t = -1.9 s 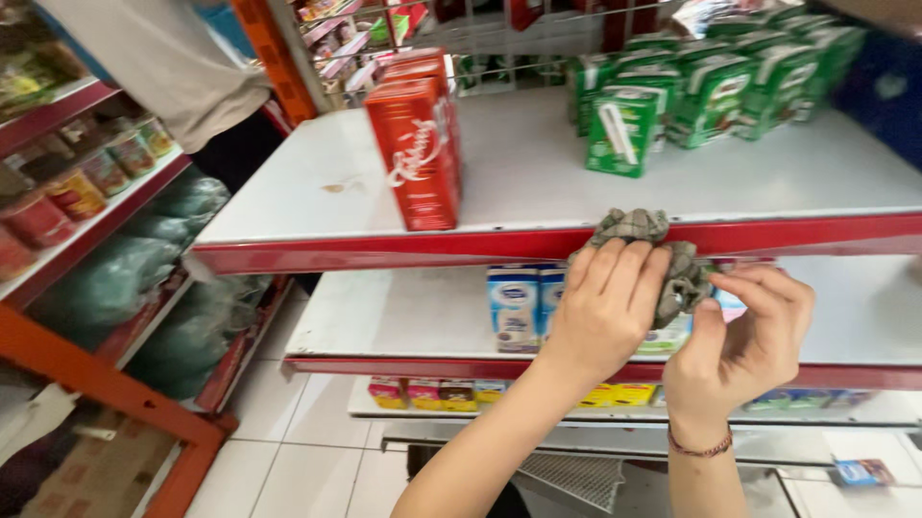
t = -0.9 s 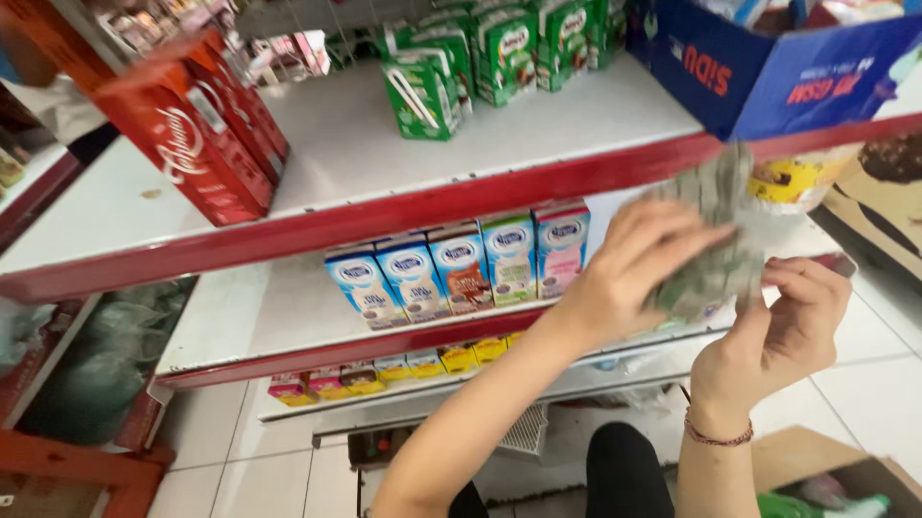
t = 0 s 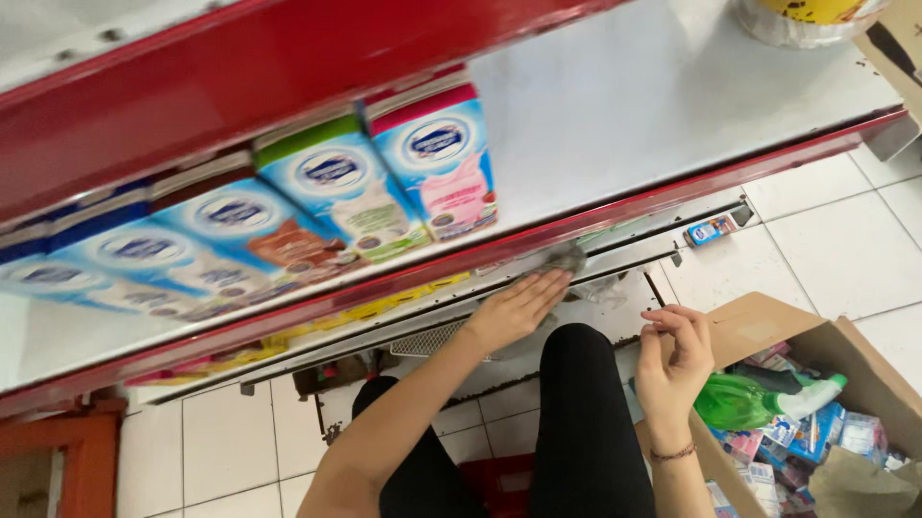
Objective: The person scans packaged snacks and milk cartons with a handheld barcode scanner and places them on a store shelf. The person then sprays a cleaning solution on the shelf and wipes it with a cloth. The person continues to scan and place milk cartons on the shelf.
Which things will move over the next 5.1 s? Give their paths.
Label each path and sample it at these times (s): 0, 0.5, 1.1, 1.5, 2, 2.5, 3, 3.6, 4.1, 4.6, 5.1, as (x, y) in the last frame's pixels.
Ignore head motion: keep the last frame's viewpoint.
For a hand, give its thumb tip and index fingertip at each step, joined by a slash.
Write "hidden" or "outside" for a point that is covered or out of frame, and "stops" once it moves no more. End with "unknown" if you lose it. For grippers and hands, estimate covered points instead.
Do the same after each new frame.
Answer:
green checked cloth: (562, 262) (648, 243) (625, 260) (480, 292) (356, 335) (269, 379) (203, 405) (573, 371) (776, 467) (819, 464) (751, 384)
left hand: (537, 306)/(561, 281) (632, 280)/(655, 247) (620, 294)/(638, 259) (465, 328)/(485, 301) (328, 380)/(330, 349) (228, 411)/(218, 384) (170, 443)/(107, 431) (577, 442)/(553, 409) outside/(804, 504) (743, 376)/(750, 353) (706, 291)/(701, 282)
right hand: (650, 326)/(647, 316) (666, 316)/(664, 305) (667, 320)/(665, 309) (543, 331)/(536, 320) (375, 387)/(364, 378) (281, 424)/(271, 419) (294, 415)/(283, 409) (614, 410)/(587, 370) (844, 515)/(834, 489) (878, 495)/(873, 485) (872, 357)/(903, 357)

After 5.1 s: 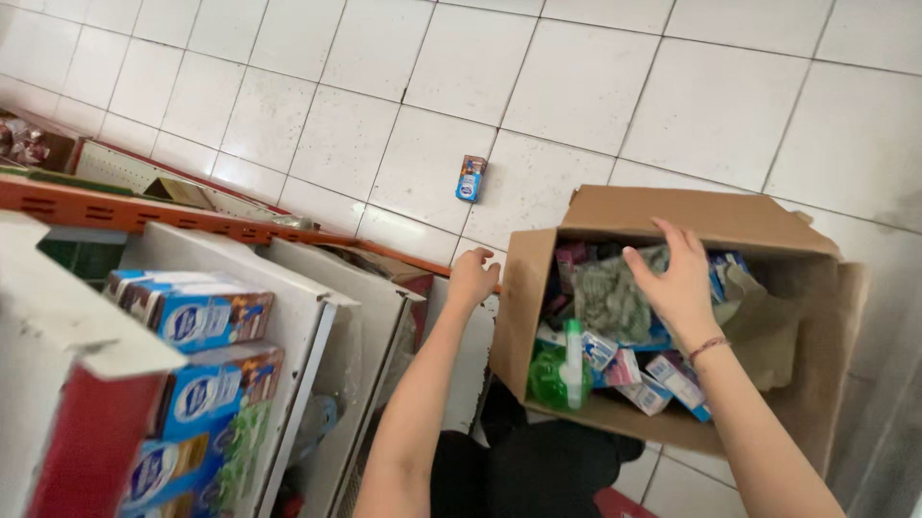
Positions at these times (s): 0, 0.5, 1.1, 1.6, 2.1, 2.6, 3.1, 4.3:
blue and brown chocolate milk carton: (471, 178) (471, 178) (467, 209) (477, 192) (467, 181) (441, 342) (354, 305) (347, 288)
left hand: (496, 264)/(489, 253) (468, 248)/(461, 246) (471, 250)/(454, 247) (483, 218)/(463, 223) (487, 208)/(456, 190) (463, 355)/(439, 290) (395, 349)/(333, 331) (416, 350)/(389, 317)
right hand: (629, 253)/(653, 222) (507, 195)/(506, 180) (515, 189)/(515, 181) (522, 175)/(520, 170) (526, 170)/(525, 153) (500, 325)/(461, 273) (380, 301)/(359, 266) (374, 276)/(368, 258)

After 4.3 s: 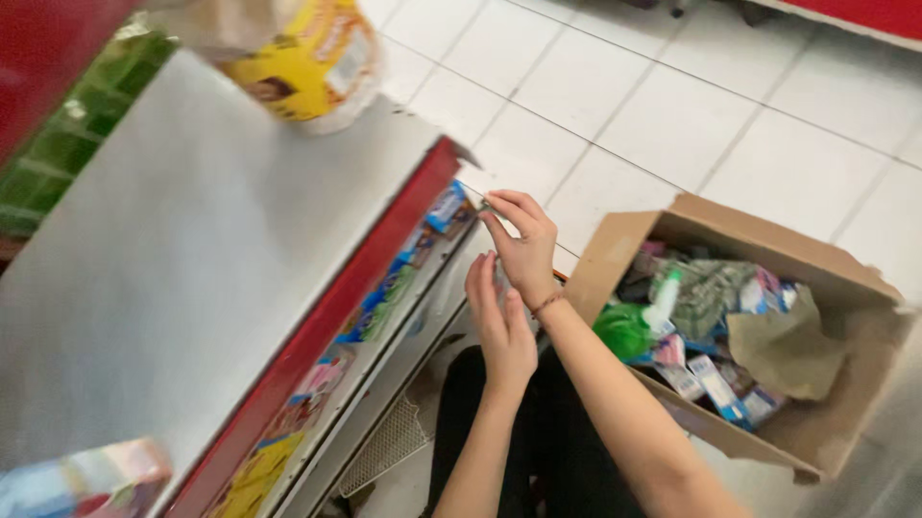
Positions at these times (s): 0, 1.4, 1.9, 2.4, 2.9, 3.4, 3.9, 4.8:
green spray bottle: (631, 324) (654, 297) (528, 319) (544, 320) (506, 326) stops
blue and white plain milk carton: (634, 364) (634, 364) (634, 364) (634, 364) (645, 352) (689, 369) (708, 405) (655, 451)
black handheld barcode scanner: hidden hidden hidden hidden hidden (655, 314) (635, 319) (528, 516)
left hand: (516, 288)/(493, 255) (639, 333)/(659, 311) (523, 319)/(520, 319) (542, 321)/(530, 299) (648, 374)/(662, 349) (709, 384)/(698, 337) (630, 351)/(655, 301) outside
right hand: (485, 215)/(489, 194) (661, 349)/(669, 329) (561, 328)/(564, 315) (560, 330)/(562, 315) (684, 376)/(688, 365) (710, 380)/(669, 382) (725, 391)/(716, 380) (686, 441)/(649, 414)

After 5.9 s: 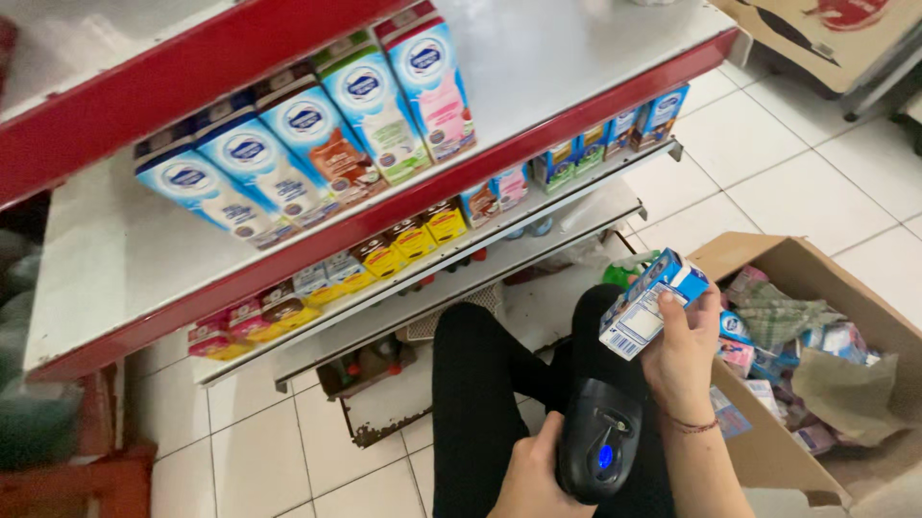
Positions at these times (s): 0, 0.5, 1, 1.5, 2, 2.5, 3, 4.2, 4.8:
blue and white plain milk carton: (651, 304) (536, 323) (453, 313) (246, 290) (191, 246) (202, 230) (204, 225) hidden hidden
black handheld barcode scanner: (599, 439) (458, 392) (407, 407) (240, 392) (199, 346) (201, 331) (222, 324) (690, 305) (728, 322)
blue and pink strawberry milk carton: (732, 345) (732, 345) (732, 345) (732, 345) (732, 345) (732, 345) (732, 345) (732, 345) (719, 387)
left hand: (604, 477)/(578, 437) (504, 431)/(487, 370) (456, 432)/(413, 365) (290, 395)/(250, 361) (250, 352)/(198, 312) (250, 339)/(203, 296) (268, 333)/(239, 304) (695, 348)/(682, 346) (731, 355)/(722, 354)
right hand: (664, 293)/(684, 269) (558, 305)/(521, 297) (472, 347)/(463, 304) (287, 326)/(263, 285) (242, 279)/(227, 250) (246, 266)/(243, 254) (243, 266)/(238, 249) (729, 396)/(742, 389) (728, 388)/(744, 402)

